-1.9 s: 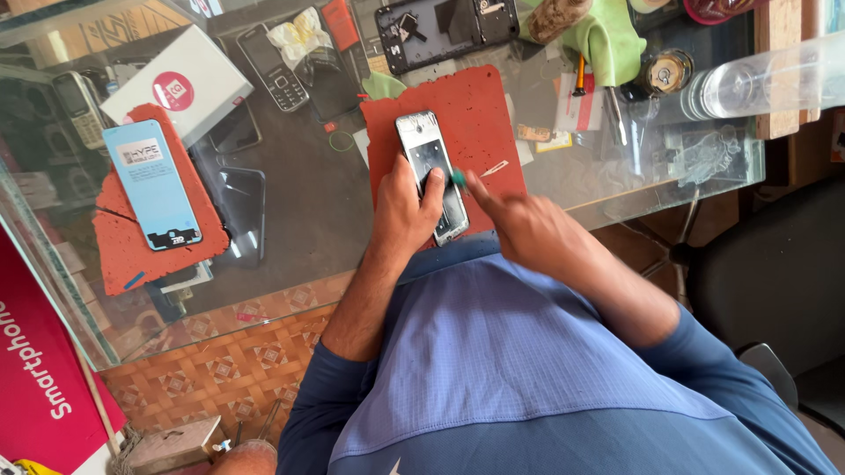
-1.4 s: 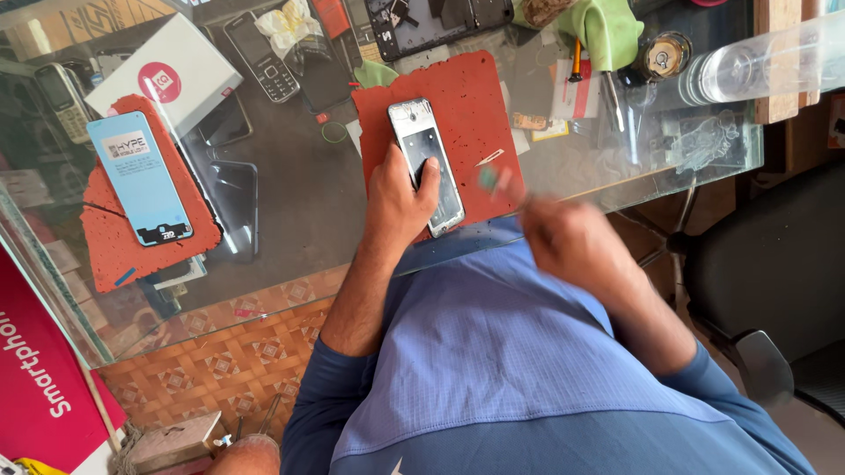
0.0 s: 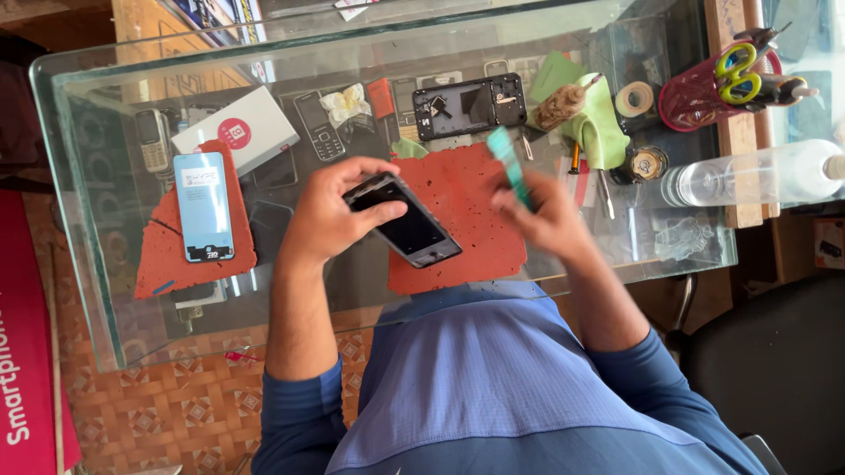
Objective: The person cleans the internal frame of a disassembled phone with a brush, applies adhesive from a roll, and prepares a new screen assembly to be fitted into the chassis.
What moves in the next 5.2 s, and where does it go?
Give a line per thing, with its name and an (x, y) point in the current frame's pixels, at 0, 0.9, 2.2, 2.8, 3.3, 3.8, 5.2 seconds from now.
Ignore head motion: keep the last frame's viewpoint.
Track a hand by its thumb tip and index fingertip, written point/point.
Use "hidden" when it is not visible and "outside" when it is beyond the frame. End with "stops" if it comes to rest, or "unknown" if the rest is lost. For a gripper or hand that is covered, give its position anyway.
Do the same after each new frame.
silver and black phone frame: (403, 220) (430, 219) (427, 216) (437, 228) stops
teal toothbrush: (512, 172) (463, 172) (470, 259) (470, 196) (453, 178) (464, 191) (571, 189)
left hand: (401, 208)/(396, 174) (428, 190)/(412, 174) (424, 186)/(410, 173) (441, 200)/(428, 179) (446, 199)/(434, 185) (446, 200)/(434, 190) (436, 187)/(437, 179)
right hand: (496, 200)/(495, 189) (479, 204)/(471, 159) (508, 297)/(477, 256) (499, 246)/(483, 196) (478, 225)/(463, 177) (488, 234)/(469, 188) (443, 192)/(431, 173)

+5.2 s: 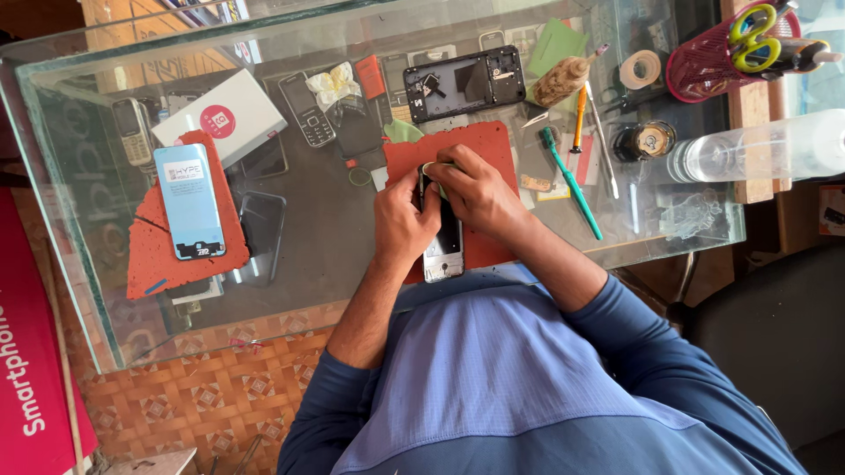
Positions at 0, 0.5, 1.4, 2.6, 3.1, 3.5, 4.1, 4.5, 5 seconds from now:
left hand: (433, 183)/(433, 175) (432, 183)/(429, 187) (432, 183)/(429, 188) (431, 182)/(426, 192) (433, 182)/(436, 182) (430, 180)/(426, 170) (428, 183)/(429, 168) (425, 183)/(428, 172) (424, 184)/(427, 176)
right hand: (440, 188)/(426, 169) (436, 198)/(423, 171) (442, 200)/(425, 174) (441, 193)/(427, 168) (446, 191)/(435, 175) (451, 179)/(444, 171) (437, 192)/(427, 172) stops

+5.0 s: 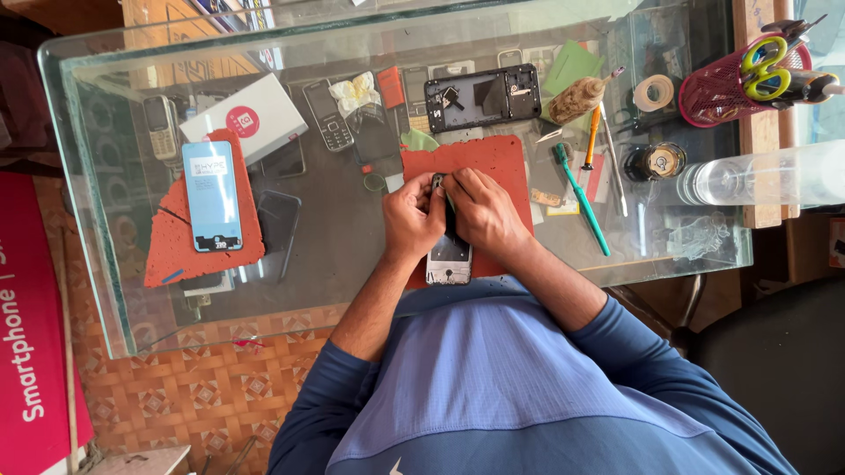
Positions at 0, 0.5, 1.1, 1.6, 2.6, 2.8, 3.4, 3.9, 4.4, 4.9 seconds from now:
silver and black phone frame: (448, 230) (449, 232) (452, 217) (458, 208) (454, 188) (452, 183) (419, 180) (397, 202) stops
light green cloth: hidden hidden (549, 204) (600, 169) (600, 169) (600, 169) (650, 124) (660, 139) stops
white tape roll: (654, 92) (654, 92) (654, 92) (654, 92) (654, 92) (654, 92) (654, 92) (645, 73) (539, 174) (498, 171)
red rectangular rubber mat: (466, 210) (466, 210) (466, 210) (466, 210) (466, 210) (466, 210) (466, 210) (451, 199) (432, 211) (432, 211)
left hand: (439, 186)/(443, 179) (441, 187)/(444, 178) (435, 178)/(429, 168) (413, 171)/(402, 154) (512, 245)/(512, 191) (495, 220)/(489, 188) (494, 213)/(479, 180) (533, 230)/(527, 208) (514, 198)/(513, 176) (486, 171)/(493, 157)
right hand: (453, 199)/(443, 178) (448, 204)/(442, 181) (542, 186)/(540, 178) (519, 214)/(525, 204) (569, 306)/(567, 298) (601, 210)/(629, 190) (642, 131)/(660, 123) (641, 94)/(647, 90) (542, 207)/(543, 197) (507, 261)/(515, 203)

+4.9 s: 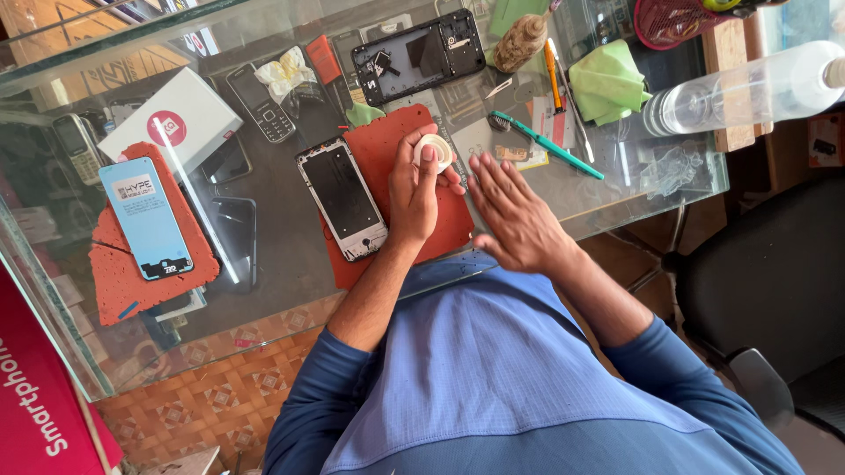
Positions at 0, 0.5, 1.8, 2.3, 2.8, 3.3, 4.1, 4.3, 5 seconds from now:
white tape roll: (433, 153) (436, 151) (469, 184) (443, 201) (438, 205) (413, 203) (452, 263) (456, 261) (456, 279)
small metal blade: (499, 87) (499, 87) (499, 87) (499, 87) (466, 132) (438, 171) stops
left hand: (430, 148)/(438, 130) (428, 146)/(439, 129) (484, 203)/(448, 137) (467, 207)/(447, 169) (466, 208)/(444, 170) (450, 208)/(418, 161) (463, 243)/(464, 215) (463, 242)/(465, 217) (457, 245)/(456, 221)
right hand: (471, 240)/(469, 176) (541, 263)/(609, 241) (501, 200)/(509, 156) (507, 125)/(502, 117) (503, 102)/(510, 97) (450, 172)/(452, 165) (488, 254)/(477, 246) (484, 248)/(471, 249) (491, 264)/(476, 258)

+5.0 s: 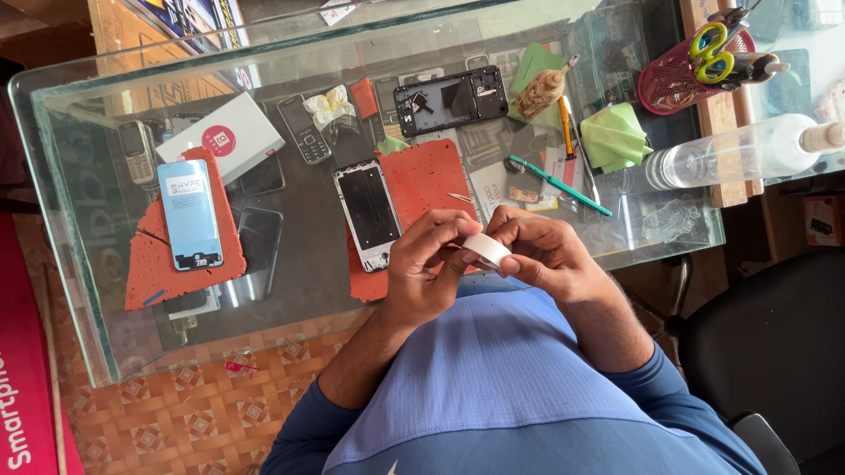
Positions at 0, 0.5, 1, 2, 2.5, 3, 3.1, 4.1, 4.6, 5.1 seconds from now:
white tape roll: (486, 251) (488, 249) (478, 244) (478, 227) (475, 239) (476, 241) (475, 237) (487, 239) (506, 232) (510, 244)
left hand: (476, 249)/(477, 227) (481, 256)/(478, 220) (467, 241)/(472, 220) (487, 255)/(467, 238) (479, 272)/(463, 249) (481, 272)/(464, 250) (480, 268)/(463, 248) (493, 268)/(473, 246) (491, 249)/(498, 231) (506, 257)/(514, 233)
right hand: (506, 268)/(492, 264) (503, 266)/(493, 262) (498, 268)/(486, 254) (482, 251)/(489, 221) (485, 268)/(500, 237) (485, 266)/(498, 244) (483, 264)/(496, 247) (507, 234)/(515, 232) (528, 216)/(532, 214) (543, 236)/(531, 226)

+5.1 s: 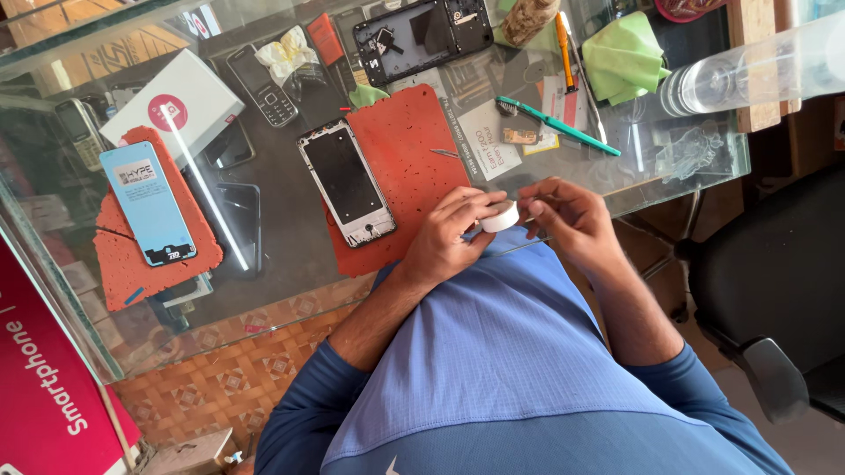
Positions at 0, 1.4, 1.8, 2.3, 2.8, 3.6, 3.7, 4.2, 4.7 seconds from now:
left hand: (495, 231)/(501, 206) (497, 220)/(510, 196) (497, 219)/(510, 194) (498, 215)/(512, 191) (498, 216)/(514, 191) (501, 219)/(512, 187) (501, 219)/(512, 187) (489, 214)/(507, 183) (488, 217)/(512, 189)
right hand: (534, 205)/(521, 194) (549, 186)/(562, 189) (551, 184)/(578, 190) (562, 225)/(553, 182) (558, 223)/(554, 178) (529, 228)/(532, 185) (524, 229)/(528, 186) (509, 235)/(509, 201) (560, 214)/(545, 182)

